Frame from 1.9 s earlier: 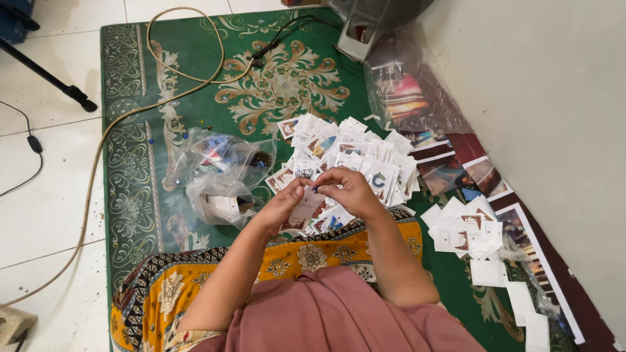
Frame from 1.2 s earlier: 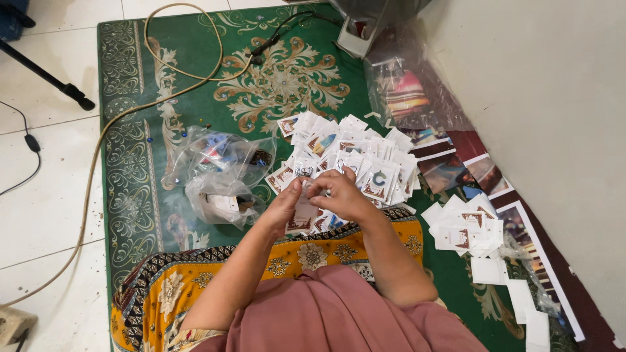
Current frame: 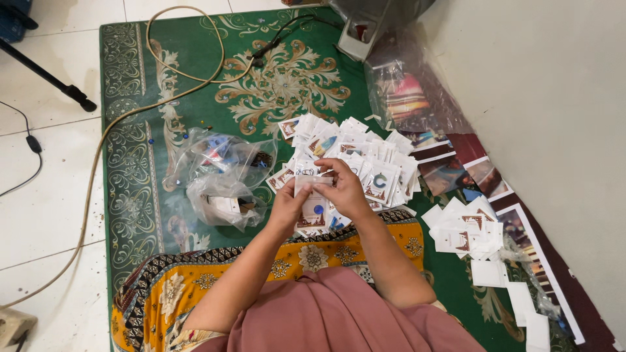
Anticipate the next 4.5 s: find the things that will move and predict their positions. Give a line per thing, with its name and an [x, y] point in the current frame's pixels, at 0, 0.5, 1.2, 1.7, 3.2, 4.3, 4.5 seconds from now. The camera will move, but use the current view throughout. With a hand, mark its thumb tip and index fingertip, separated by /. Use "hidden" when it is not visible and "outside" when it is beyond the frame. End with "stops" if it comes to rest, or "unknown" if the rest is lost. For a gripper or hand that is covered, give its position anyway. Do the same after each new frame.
white printed card packet: [312, 204] [315, 191] [327, 173] [337, 148] [328, 148] stops
small blue bead: [318, 209] [323, 196] [333, 181] [332, 150] [320, 152] stops
left hand: [312, 184]/[312, 184] [311, 168]/[308, 173] [303, 174]/[300, 163] [305, 225]/[323, 227] [285, 185]/[285, 181] [299, 213]/[299, 217] [297, 210]/[298, 215]
right hand: [313, 189]/[315, 163] [322, 171]/[328, 153] [344, 158]/[349, 146] [351, 157]/[360, 147] [297, 180]/[293, 171] [284, 185]/[274, 174] [284, 179]/[282, 173]

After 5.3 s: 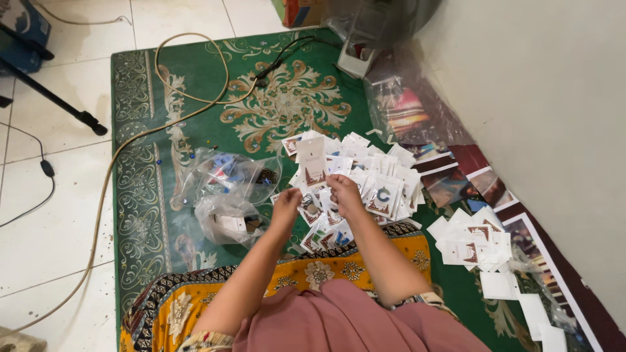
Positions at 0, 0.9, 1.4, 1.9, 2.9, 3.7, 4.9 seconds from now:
white printed card packet: [312, 163] [321, 204] [317, 204] [318, 203] [319, 209] [318, 210] [315, 215]
left hand: [300, 194]/[300, 192] [301, 177]/[321, 188] [296, 177]/[323, 188] [298, 177]/[320, 189] [305, 180]/[323, 193] [305, 184]/[321, 194] [312, 191]/[322, 195]
right hand: [326, 180]/[328, 179] [328, 180]/[330, 178] [324, 179]/[323, 180] [320, 178]/[319, 177] [325, 183]/[327, 185] [324, 187]/[323, 186] [324, 199]/[317, 199]

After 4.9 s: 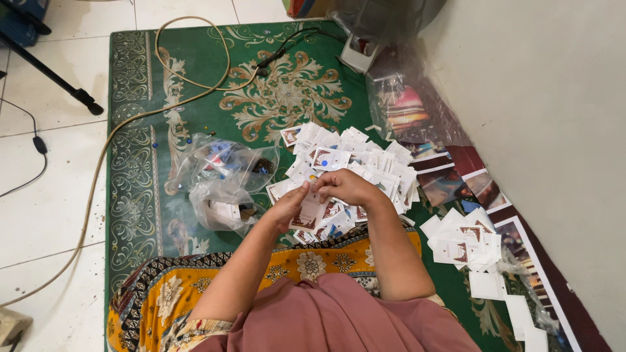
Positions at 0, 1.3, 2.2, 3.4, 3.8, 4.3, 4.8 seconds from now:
small blue bead: hidden hidden [319, 186] hidden [310, 200] [310, 201] [311, 210]
left hand: [309, 184]/[319, 188] [307, 181]/[320, 189] [310, 185]/[317, 187] [303, 181]/[317, 184] [298, 178]/[315, 187] [294, 180]/[311, 190] [317, 196]/[313, 199]
right hand: [321, 192]/[313, 192] [340, 162]/[335, 161] [322, 190]/[320, 183] [315, 189]/[314, 189] [312, 188]/[309, 181] [308, 187]/[313, 178] [311, 199]/[320, 194]

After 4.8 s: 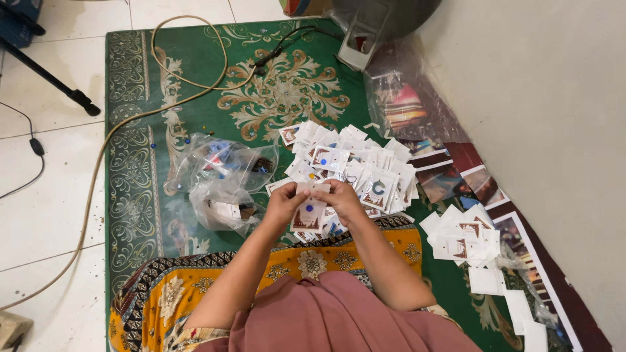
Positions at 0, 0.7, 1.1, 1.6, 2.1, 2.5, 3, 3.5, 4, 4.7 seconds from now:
white printed card packet: [310, 208] [334, 177] [360, 163] [351, 164] stops
small blue bead: [309, 207] [333, 175] [358, 163] [350, 164] stops
crumpled whitish plastic bag of jewelry: [222, 203] [222, 203] [222, 203] [222, 203] [219, 200] [222, 195] [222, 188] [217, 189] [212, 194] [216, 197]
left hand: [315, 193]/[311, 197] [307, 196]/[310, 195] [306, 216]/[312, 217] [295, 227]/[296, 234] [211, 234]/[212, 241] [213, 224]/[213, 218] [235, 216]/[216, 207] [217, 208]/[212, 214] [212, 220]/[206, 221] [205, 222]/[205, 223]
right hand: [309, 196]/[318, 191] [351, 172]/[355, 166] [374, 167]/[380, 161] [287, 190]/[282, 186] [229, 225]/[238, 209] [243, 201]/[248, 201] [238, 201]/[232, 203] [238, 202]/[231, 205] [225, 214]/[222, 215] [228, 213]/[232, 214]

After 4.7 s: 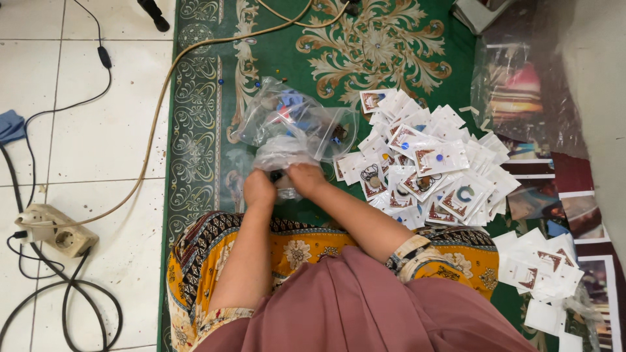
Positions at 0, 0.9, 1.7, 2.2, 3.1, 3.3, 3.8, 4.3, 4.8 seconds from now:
crumpled whitish plastic bag of jewelry: [284, 161] [295, 162] [297, 160] [298, 164] [296, 164] [294, 162] [305, 165] [307, 169] [318, 189]
black cord necklace: hidden hidden hidden hidden hidden [299, 179] [307, 176] [302, 170] [329, 168]
left hand: [263, 180]/[263, 181] [270, 180]/[273, 175] [283, 181]/[275, 176] [299, 189]/[279, 180] [291, 185]/[270, 174] [292, 187]/[273, 176] [312, 187]/[307, 175] [288, 173]/[288, 170] [303, 158]/[314, 157]
right hand: [288, 176]/[290, 176] [300, 168]/[297, 168] [303, 189]/[300, 187] [311, 185]/[315, 181] [299, 186]/[301, 184] [302, 181]/[306, 181] [313, 168]/[315, 165] [313, 179]/[311, 168] [309, 176]/[311, 172]

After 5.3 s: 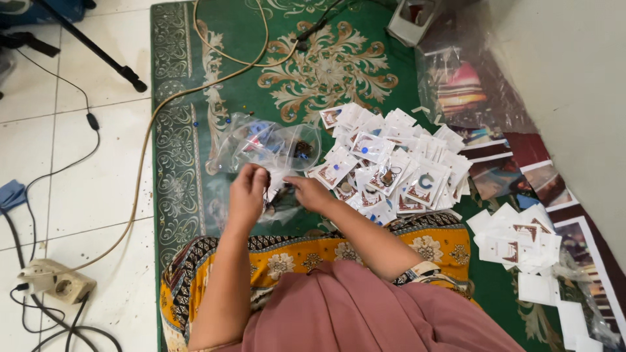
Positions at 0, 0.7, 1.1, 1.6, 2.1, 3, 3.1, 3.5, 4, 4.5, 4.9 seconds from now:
black cord necklace: [267, 188] [281, 172] [282, 174] [311, 168] [311, 178] [313, 183] [313, 182] [309, 184] [331, 185] [320, 185] [318, 184]
left hand: [262, 171]/[268, 174] [281, 161]/[270, 163] [283, 187]/[276, 189] [274, 193]/[273, 194] [263, 183]/[263, 189] [302, 168]/[303, 171] [301, 170]/[301, 172] [302, 180]/[301, 183] [295, 191]/[295, 175] [312, 190]/[314, 186] [312, 187]/[316, 181]
right hand: [296, 193]/[282, 182] [284, 177]/[281, 164] [296, 155]/[299, 145] [370, 95]/[363, 97] [355, 126]/[349, 128] [299, 197]/[300, 173] [298, 190]/[299, 179] [310, 194]/[298, 170] [324, 181]/[319, 183] [321, 189]/[324, 183] [320, 188]/[319, 182]

